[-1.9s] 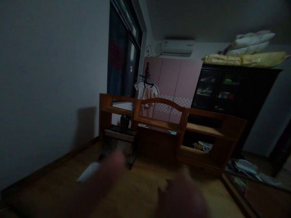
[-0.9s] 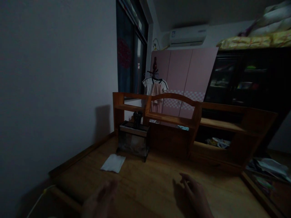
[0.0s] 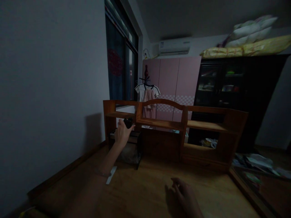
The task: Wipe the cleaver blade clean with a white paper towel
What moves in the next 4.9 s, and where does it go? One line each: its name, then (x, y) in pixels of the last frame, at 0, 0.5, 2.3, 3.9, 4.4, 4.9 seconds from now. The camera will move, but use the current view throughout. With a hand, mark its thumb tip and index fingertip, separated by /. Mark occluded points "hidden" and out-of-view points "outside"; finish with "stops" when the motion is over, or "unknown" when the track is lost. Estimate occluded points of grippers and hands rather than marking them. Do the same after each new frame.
steel cleaver with black handle: hidden hidden (169, 157) (184, 173) hidden hidden
white paper towel: (111, 175) (111, 175) (111, 175) (106, 171) (163, 154) (167, 159)
left hand: (134, 125)/(124, 122) (131, 123)/(120, 116) (153, 166)/(155, 169) (107, 178)/(107, 172) (161, 164)/(163, 156) (160, 156)/(160, 150)
right hand: (176, 185)/(172, 180) (176, 185)/(171, 181) (179, 165)/(175, 160) (188, 163)/(188, 167) unknown

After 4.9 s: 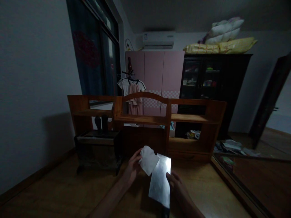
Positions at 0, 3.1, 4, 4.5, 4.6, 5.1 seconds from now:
steel cleaver with black handle: hidden (156, 204) (161, 200) (161, 196) (161, 197) (163, 206)
white paper towel: (148, 160) (157, 170) (158, 175) (155, 171) (157, 171) (164, 184)
left hand: (142, 156)/(143, 149) (159, 180)/(160, 164) (160, 183)/(163, 169) (159, 181)/(160, 165) (159, 180)/(160, 164) (166, 196)/(171, 181)

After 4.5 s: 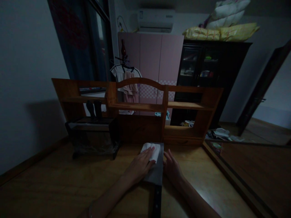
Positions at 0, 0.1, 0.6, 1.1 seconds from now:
steel cleaver with black handle: (156, 174) (156, 175) (158, 182) (158, 175)
white paper towel: (151, 152) (153, 152) (160, 162) (154, 158)
left hand: (155, 162)/(156, 148) (155, 161)/(156, 148) (162, 174)/(166, 161) (153, 161)/(158, 156)

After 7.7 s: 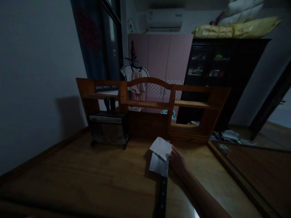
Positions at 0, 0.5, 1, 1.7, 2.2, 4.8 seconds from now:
white paper towel: (161, 148) (161, 147) (167, 146) (160, 146) (158, 147) (153, 144)
right hand: (171, 147)/(168, 149) (171, 148)/(169, 149) (171, 147)/(164, 148) (170, 146)/(163, 147) (168, 148)/(161, 149) unknown

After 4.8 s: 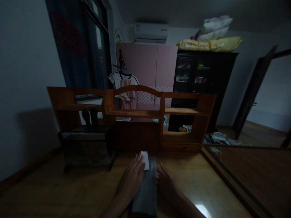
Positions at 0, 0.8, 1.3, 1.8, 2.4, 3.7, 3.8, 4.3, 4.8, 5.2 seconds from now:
steel cleaver with black handle: hidden (148, 196) (149, 200) (150, 197) (151, 200) (151, 190) (151, 189) (152, 196) (152, 191) (152, 193)
white paper towel: (144, 161) (149, 165) (152, 167) (150, 167) (155, 178) (146, 166) (146, 165) (155, 178) (149, 168) (154, 173)
left hand: (144, 166)/(144, 155) (150, 171)/(153, 160) (151, 174)/(154, 160) (150, 171)/(153, 161) (155, 180)/(161, 171) (147, 171)/(148, 160) (148, 171)/(148, 159) (155, 182)/(161, 171) (149, 173)/(152, 162) (154, 179)/(158, 166)

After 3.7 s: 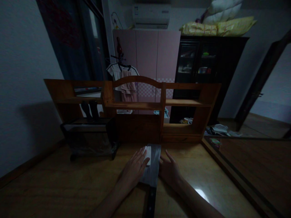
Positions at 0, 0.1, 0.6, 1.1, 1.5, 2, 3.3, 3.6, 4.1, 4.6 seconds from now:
steel cleaver with black handle: (152, 176) (152, 176) (153, 181) (153, 177) (153, 179) (152, 176) (153, 182) (153, 178) (154, 183) (152, 177)
white paper towel: (147, 156) (147, 154) (156, 166) (150, 157) (155, 162) (149, 157) (157, 166) (153, 160) (158, 167) (151, 158)
left hand: (148, 160)/(149, 150) (149, 160)/(149, 149) (155, 170)/(161, 159) (150, 161)/(153, 152) (154, 167)/(159, 155) (149, 160)/(151, 151) (156, 171)/(162, 158) (153, 164)/(156, 155) (157, 170)/(163, 159) (151, 161)/(154, 152)

